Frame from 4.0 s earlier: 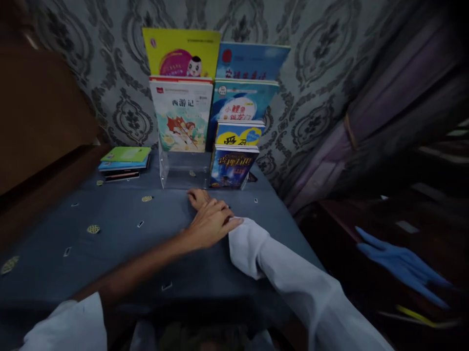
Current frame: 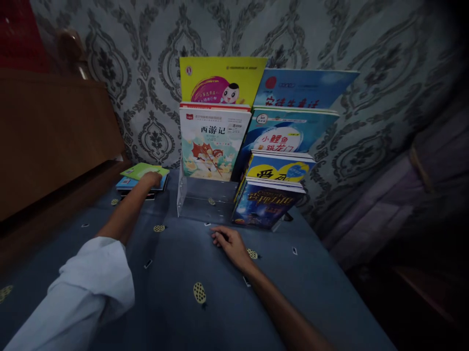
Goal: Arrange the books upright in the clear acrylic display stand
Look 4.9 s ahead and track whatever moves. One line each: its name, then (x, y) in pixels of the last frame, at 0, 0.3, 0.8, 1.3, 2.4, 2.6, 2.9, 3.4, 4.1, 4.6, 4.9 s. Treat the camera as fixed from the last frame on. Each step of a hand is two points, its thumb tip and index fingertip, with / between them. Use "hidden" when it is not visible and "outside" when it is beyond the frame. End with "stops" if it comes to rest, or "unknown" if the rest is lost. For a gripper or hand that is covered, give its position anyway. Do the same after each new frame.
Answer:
green paperback with a boy playing guitar on the cover: (144, 173) (141, 175) (135, 238) (138, 253) (228, 283) (228, 282) (228, 282) (231, 284) (232, 284) (233, 264) (232, 263)
left hand: (160, 187)/(158, 182) (146, 192)/(147, 189) (111, 283)/(134, 262) (132, 248)/(128, 231) (224, 263)/(221, 242) (225, 263)/(217, 238) (226, 262)/(217, 236) (253, 277)/(253, 252) (266, 350)/(284, 332) (267, 317)/(277, 301) (247, 271)/(248, 252)
right hand: (214, 233)/(208, 231) (215, 234)/(208, 231) (215, 235)/(207, 231) (219, 246)/(211, 244) (228, 259)/(222, 238) (237, 257)/(235, 236) (242, 254)/(237, 234) (254, 242)/(245, 226) (243, 254)/(235, 239) (247, 252)/(236, 244) (248, 250)/(238, 238)

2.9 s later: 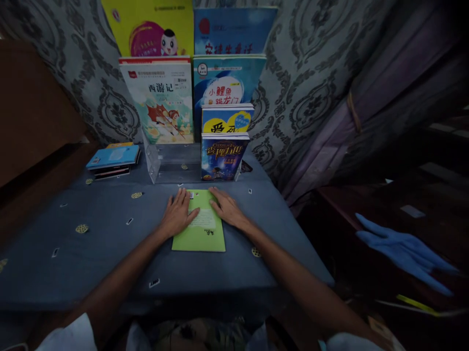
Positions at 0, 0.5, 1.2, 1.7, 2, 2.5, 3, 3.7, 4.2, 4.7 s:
green paperback with a boy playing guitar on the cover: (199, 220) (202, 220) (201, 218) (200, 205) (201, 205) (198, 207) (197, 207) (196, 252) (195, 264) (187, 203)
left hand: (197, 208)/(191, 192) (217, 212)/(219, 197) (222, 249)/(235, 238) (223, 231)/(233, 222) (211, 208)/(214, 197) (193, 210)/(193, 191) (198, 247)/(201, 220) (182, 296)/(201, 276) (170, 303)/(195, 291) (169, 204)/(173, 197)
right hand: (210, 200)/(206, 187) (216, 187)/(211, 179) (211, 200)/(205, 191) (212, 196)/(205, 194) (212, 194)/(206, 189) (210, 200)/(205, 193) (210, 203)/(205, 196) (215, 301)/(204, 266) (223, 289)/(205, 274) (210, 213)/(206, 219)

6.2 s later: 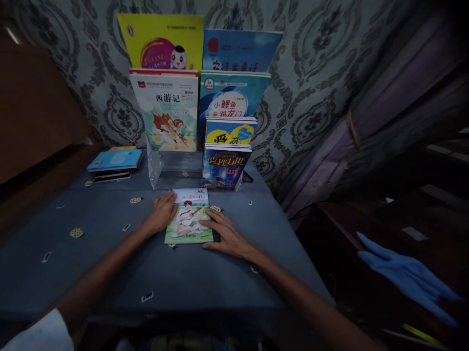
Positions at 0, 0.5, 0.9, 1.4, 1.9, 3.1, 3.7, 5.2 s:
left hand: (176, 204)/(178, 196) (199, 202)/(204, 196) (206, 200)/(212, 195) (197, 210)/(201, 198) (201, 249)/(215, 238) (178, 254)/(186, 228) (177, 248)/(186, 227) (182, 209)/(181, 195)
right hand: (201, 248)/(198, 222) (201, 246)/(196, 220) (200, 244)/(197, 220) (200, 244)/(202, 209) (201, 245)/(203, 207) (200, 238)/(196, 217) (180, 203)/(178, 194) (195, 239)/(193, 217)

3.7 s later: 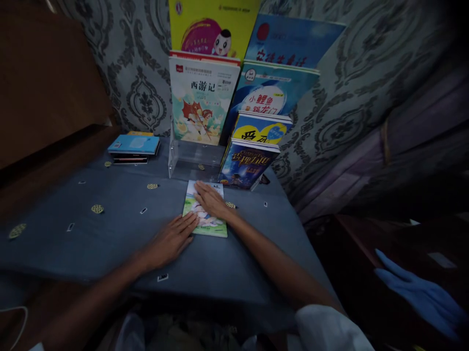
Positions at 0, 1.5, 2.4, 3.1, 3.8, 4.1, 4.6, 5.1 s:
green paperback with a boy playing guitar on the cover: (205, 208) (203, 207) (203, 207) (202, 211) (207, 201) (210, 197) (211, 195) (216, 199)
left hand: (192, 238)/(202, 219) (197, 201)/(196, 188) (199, 196)/(193, 185) (195, 194)/(195, 184) (186, 166)/(188, 172) (197, 182)/(198, 186) (208, 196)/(205, 194) (209, 200)/(206, 201)
right hand: (195, 195)/(193, 186) (209, 232)/(208, 211) (213, 198)/(215, 187) (207, 216)/(208, 201) (227, 191)/(225, 181) (228, 200)/(225, 194) (229, 192)/(228, 184) (261, 167)/(241, 181)

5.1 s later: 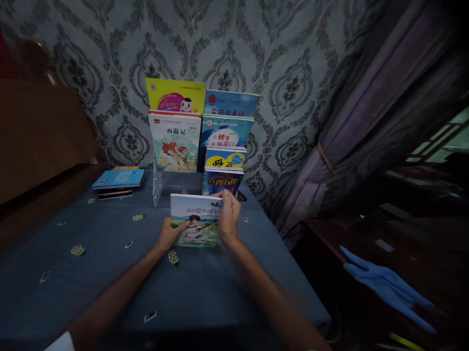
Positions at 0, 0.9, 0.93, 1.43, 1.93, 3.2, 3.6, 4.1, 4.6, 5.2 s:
green paperback with a boy playing guitar on the cover: (196, 220) (195, 221) (195, 221) (199, 221) (195, 218) (192, 215) (194, 213) (195, 213) (186, 222) (178, 212)
left hand: (191, 222)/(189, 223) (220, 212)/(232, 197) (219, 212)/(232, 197) (188, 205)/(180, 182) (188, 229)/(179, 218) (176, 223)/(174, 212) (178, 223)/(177, 212) (174, 221)/(177, 213) (164, 221)/(167, 215) (156, 217)/(162, 209)
right hand: (225, 188)/(213, 201) (234, 194)/(212, 202) (233, 193)/(212, 203) (229, 196)/(218, 212) (203, 221)/(204, 217) (204, 224)/(204, 215) (206, 220)/(205, 217) (205, 220)/(207, 218) (201, 227)/(196, 220) (195, 217)/(193, 220)

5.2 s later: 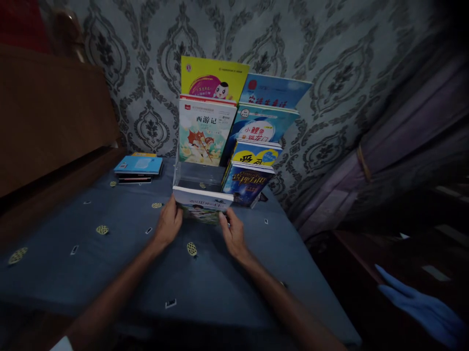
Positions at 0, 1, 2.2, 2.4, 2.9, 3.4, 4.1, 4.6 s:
green paperback with a boy playing guitar on the cover: (202, 206) (196, 150) (198, 157) (197, 157) (197, 159) stops
left hand: (178, 208)/(184, 201) (177, 152)/(181, 148) (179, 143)/(179, 152) (179, 143)/(178, 151) (179, 145)/(179, 153) (179, 147)/(179, 154) (151, 173)/(151, 171) (159, 174)/(152, 164)
right hand: (220, 214)/(216, 217) (212, 158)/(209, 159) (208, 166)/(214, 151) (209, 167)/(214, 150) (210, 170)/(215, 153) (211, 173)/(215, 155) (210, 182)/(214, 164) (198, 221)/(198, 203)

